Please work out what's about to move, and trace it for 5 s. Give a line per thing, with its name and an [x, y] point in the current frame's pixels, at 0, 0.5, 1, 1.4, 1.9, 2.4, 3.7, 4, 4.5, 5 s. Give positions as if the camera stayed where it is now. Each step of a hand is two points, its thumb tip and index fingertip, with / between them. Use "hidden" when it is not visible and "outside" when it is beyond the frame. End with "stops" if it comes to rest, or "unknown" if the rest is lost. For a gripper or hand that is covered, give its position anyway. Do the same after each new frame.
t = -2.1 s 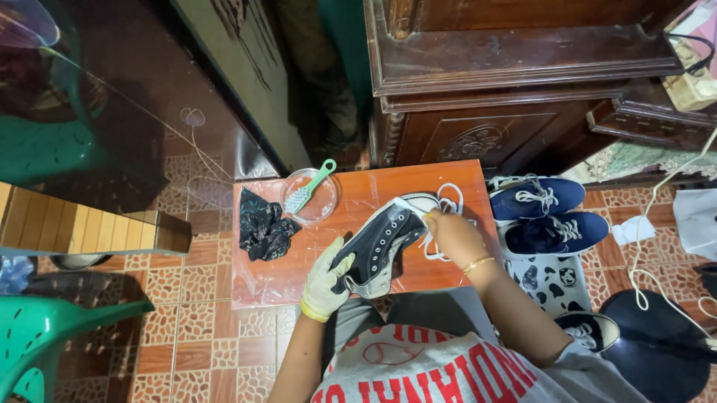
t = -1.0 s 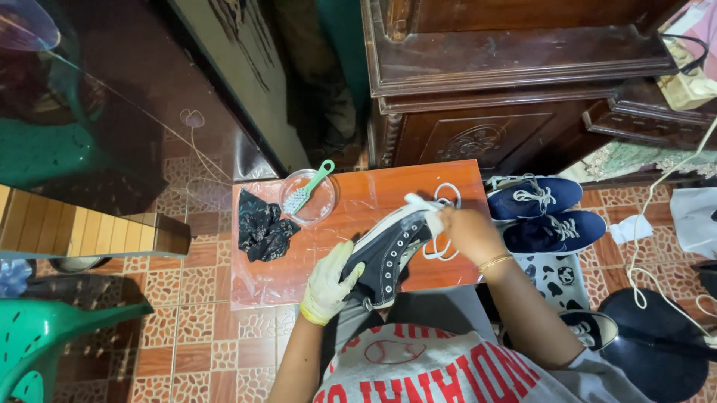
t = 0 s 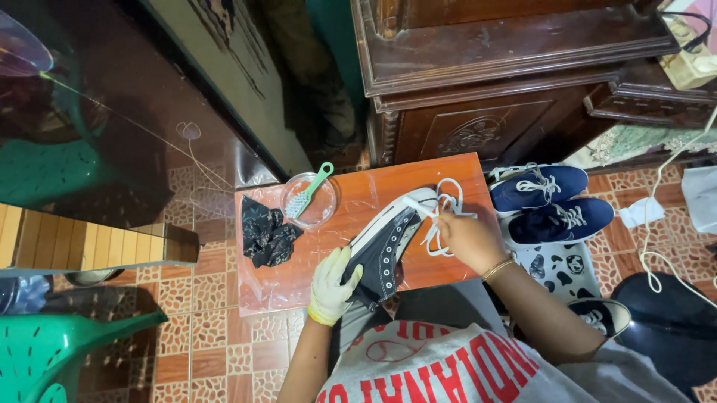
white and yellow toothbrush: [435, 217] [444, 208] [434, 219] [440, 207] [453, 207] [426, 222] [348, 194] [349, 193] [398, 186] [413, 230]
right hand: [444, 220]/[444, 225] [443, 215]/[446, 221] [440, 222]/[443, 227] [443, 214]/[445, 219] [455, 210]/[456, 220] [425, 227]/[433, 235] [350, 195]/[358, 197] [347, 196]/[360, 197] [401, 193]/[399, 193] [415, 236]/[413, 236]

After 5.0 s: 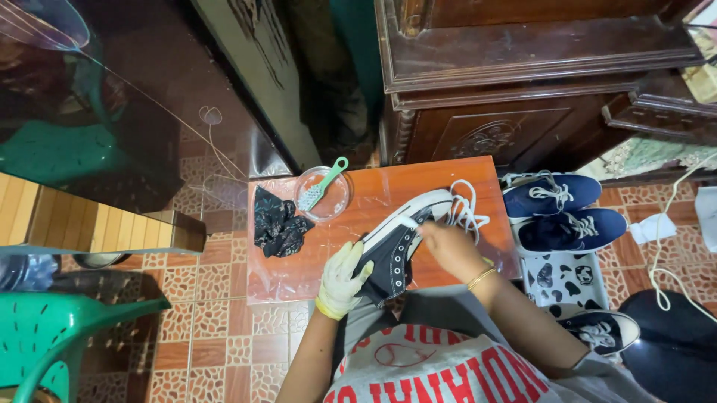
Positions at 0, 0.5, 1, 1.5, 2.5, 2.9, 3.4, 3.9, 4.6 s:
white and yellow toothbrush: [423, 228] [428, 221] [428, 217] [412, 231] [407, 236] [419, 222] [414, 228] [426, 215] [417, 228]
left hand: [372, 263]/[372, 259] [373, 263]/[369, 253] [374, 263]/[370, 254] [373, 264]/[371, 258] [373, 264]/[371, 256] [372, 263]/[370, 251] [372, 261]/[361, 242] [370, 261]/[359, 241] [360, 261]/[348, 242]
right hand: [426, 235]/[423, 235] [429, 233]/[426, 233] [430, 225]/[430, 231] [416, 234]/[421, 244] [410, 235]/[411, 244] [418, 229]/[417, 232] [417, 231]/[414, 232] [425, 224]/[423, 224] [416, 228]/[420, 237]

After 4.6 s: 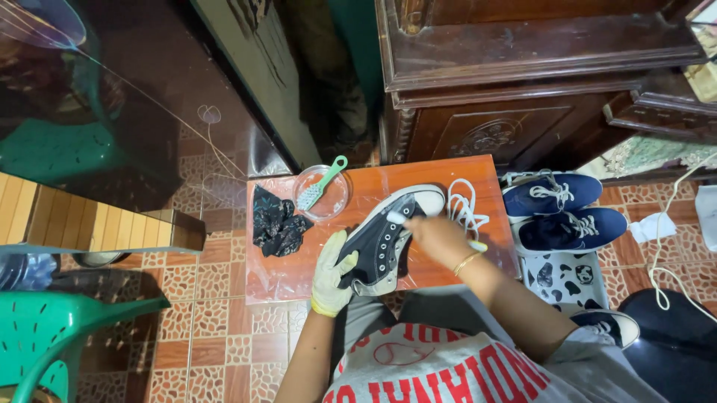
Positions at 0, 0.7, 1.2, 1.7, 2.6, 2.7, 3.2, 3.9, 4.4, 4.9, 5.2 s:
black high-top sneaker: [383, 237] [384, 237] [383, 238] [386, 238] [388, 241] [388, 243] [384, 242] [387, 239] [405, 233] stops
white and yellow toothbrush: [417, 225] [432, 221] [429, 229] [434, 221] [423, 218] [412, 230] [361, 190] [357, 189] [454, 209] [425, 241] [425, 244]
left hand: [360, 258]/[347, 239] [359, 257]/[350, 241] [360, 257]/[351, 240] [360, 254]/[348, 237] [371, 262]/[356, 241] [368, 264]/[354, 243] [371, 264]/[355, 240] [369, 272]/[360, 247] [381, 250]/[367, 231] [382, 253]/[372, 234] [383, 255]/[377, 239]
right hand: [416, 225]/[419, 234] [428, 224]/[432, 235] [430, 230]/[433, 239] [434, 224]/[436, 232] [416, 220]/[425, 235] [410, 232]/[419, 244] [368, 200]/[360, 191] [360, 195]/[359, 190] [458, 225]/[451, 204] [439, 253]/[425, 241] [438, 256]/[424, 244]

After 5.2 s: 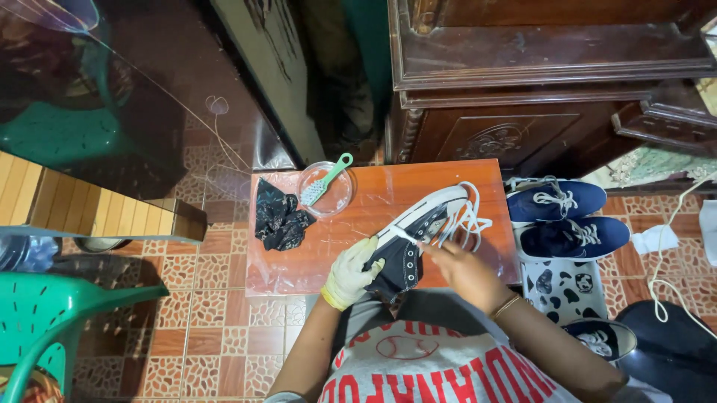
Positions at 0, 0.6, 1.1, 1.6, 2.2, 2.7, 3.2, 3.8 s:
white and yellow toothbrush: [425, 247] [442, 232] [422, 249] [429, 239] [417, 250] [420, 252] [431, 243] [410, 258]
left hand: [383, 257]/[377, 240] [385, 290]/[385, 260] [400, 240]/[385, 237] [381, 236]/[371, 243] [381, 237]/[370, 240] [381, 239]/[369, 243] [381, 243]/[371, 243] [382, 247]/[369, 243]
right hand: [437, 260]/[423, 247] [454, 247]/[440, 228] [434, 263]/[421, 247] [432, 258]/[421, 243] [430, 265]/[419, 253] [428, 265]/[417, 251] [431, 260]/[422, 242] [422, 268]/[413, 253]

